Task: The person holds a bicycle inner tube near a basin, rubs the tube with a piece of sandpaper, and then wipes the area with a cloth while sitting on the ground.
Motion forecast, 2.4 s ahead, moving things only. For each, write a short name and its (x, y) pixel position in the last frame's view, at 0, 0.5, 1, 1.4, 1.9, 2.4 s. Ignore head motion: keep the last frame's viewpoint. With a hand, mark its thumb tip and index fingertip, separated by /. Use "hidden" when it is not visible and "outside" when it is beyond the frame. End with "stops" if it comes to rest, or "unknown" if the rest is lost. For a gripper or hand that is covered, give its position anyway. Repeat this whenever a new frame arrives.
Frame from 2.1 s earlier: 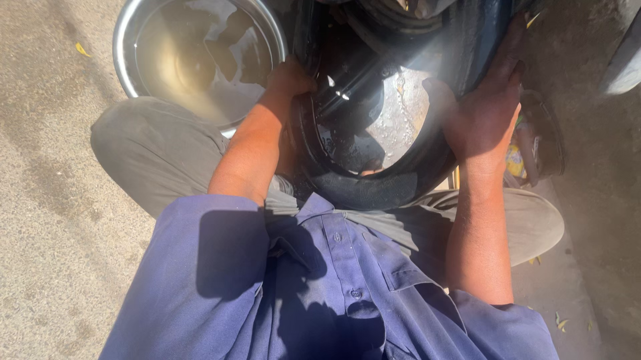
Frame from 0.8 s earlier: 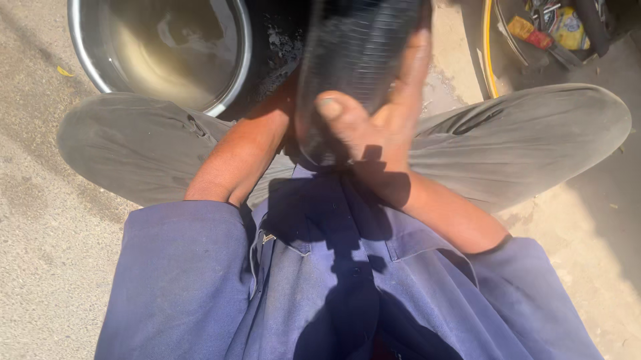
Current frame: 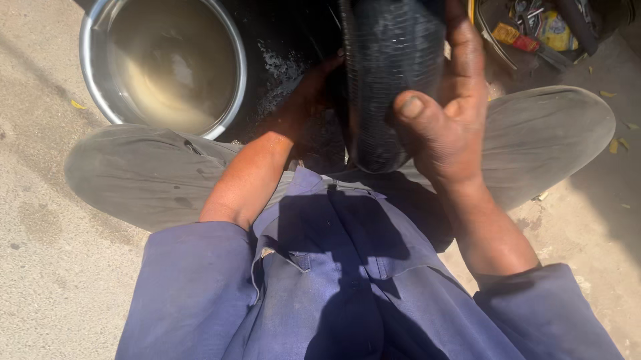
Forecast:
black rubber inner tube: (389, 70) (440, 7) (397, 119) (431, 92) (512, 26) (331, 64)
left hand: (341, 35)/(362, 45) (294, 2)/outside (309, 20)/(287, 6) (319, 49)/(313, 44) (267, 4)/(306, 1) outside
right hand: (391, 114)/(431, 5) (394, 63)/outside (376, 10)/outside outside (397, 116)/(361, 77) (360, 112)/(331, 81)

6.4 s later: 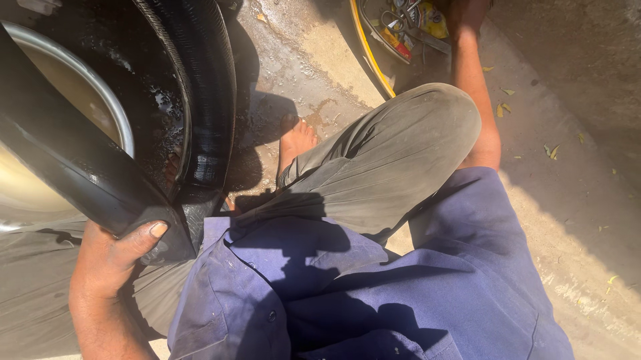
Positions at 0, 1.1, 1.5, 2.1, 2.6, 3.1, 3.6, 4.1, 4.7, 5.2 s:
black rubber inner tube: (165, 200) (154, 179) (176, 204) (178, 206) (181, 197) (174, 197) (173, 200) (176, 202) (179, 202) (164, 152)
sandpaper with flat backing block: hidden hidden (415, 155) (416, 126) (440, 119) (467, 132) (466, 109) (473, 106) (462, 97) (374, 157)
left hand: (161, 227)/(152, 200) (168, 208)/(154, 172) (152, 202)/(140, 169) (141, 212)/(119, 171) (137, 206)/(119, 170) (124, 202)/(113, 173) (118, 204)/(110, 180) (122, 207)/(109, 170) (121, 207)/(112, 172) (186, 181)/(149, 140)
right hand: (412, 2)/outside (478, 90)/(489, 81) (439, 187)/(436, 167) (437, 156)/(441, 138) (395, 159)/(451, 113) (466, 175)/(465, 143) (449, 129)/(460, 106) (504, 90)/(478, 89) (473, 96)/(506, 72) (459, 140)/(453, 133)

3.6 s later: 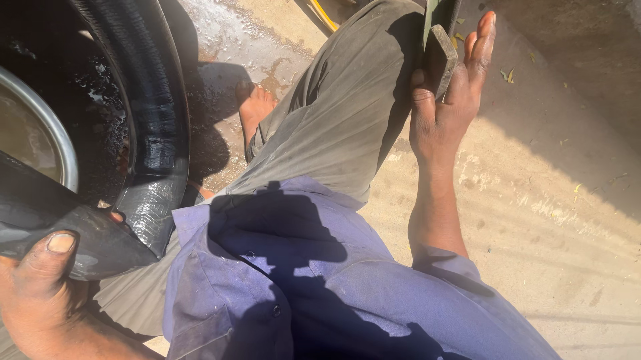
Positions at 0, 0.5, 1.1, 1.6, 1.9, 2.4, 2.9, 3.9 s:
black rubber inner tube: (140, 220) (143, 221) (148, 220) (113, 169) (94, 170) (105, 101) (99, 180) (79, 196)
sandpaper with flat backing block: (441, 45) (446, 41) (433, 32) (351, 121) (315, 161) hidden hidden outside
left hand: (72, 241)/(57, 215) (78, 243)/(51, 204) (76, 244)/(55, 206) (149, 196)/(90, 159) (145, 201)/(87, 169) (160, 218)/(107, 197) (165, 225)/(90, 201) (159, 214)/(114, 192)
right hand: (426, 71)/(433, 44) (479, 14)/(447, 21) (445, 28)/outside (440, 82)/(431, 76) (326, 169)/(309, 113) unknown

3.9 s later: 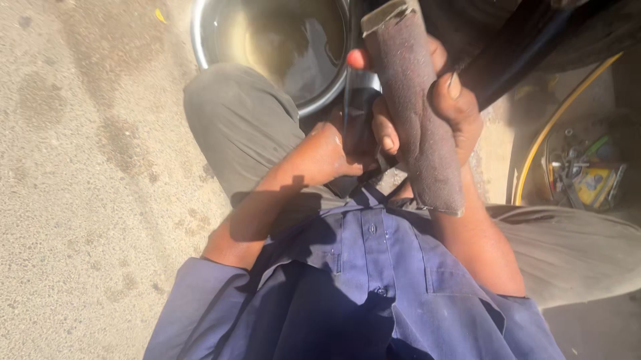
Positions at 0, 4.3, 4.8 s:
black rubber inner tube: (359, 105) (371, 78) (354, 109)
sandpaper with flat backing block: (413, 105) (367, 135) (378, 113)
left hand: (373, 162)/(365, 123) (356, 154)/(340, 118) (361, 158)/(344, 124)
right hand: (463, 78)/(397, 52) (368, 134)/(375, 103) unknown

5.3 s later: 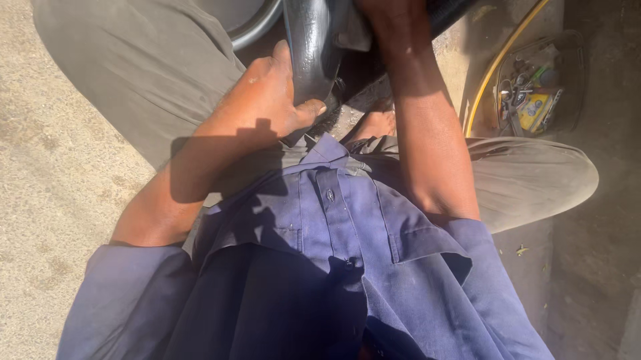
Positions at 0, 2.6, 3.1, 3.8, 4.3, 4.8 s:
black rubber inner tube: (316, 50) (317, 50) (335, 49) (315, 51) (308, 62) (312, 53)
sandpaper with flat backing block: (356, 30) hidden hidden (340, 129) (336, 94) (350, 41)
left hand: (322, 111)/(296, 72) (321, 113)/(291, 77) (324, 114)/(299, 84) (319, 124)/(304, 91) (314, 117)/(297, 84) (314, 118)/(289, 83)

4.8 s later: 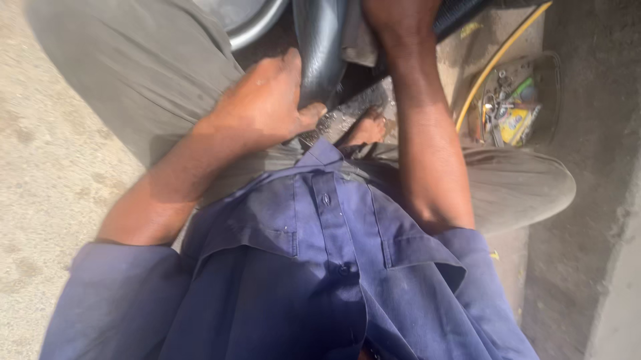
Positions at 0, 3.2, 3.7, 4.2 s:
black rubber inner tube: (320, 50) (337, 64) (345, 74) (338, 78)
sandpaper with flat backing block: (359, 40) hidden (412, 127) (441, 124)
left hand: (320, 115)/(296, 79) (337, 118)/(324, 70) (338, 122)/(328, 79) (336, 127)/(338, 78)

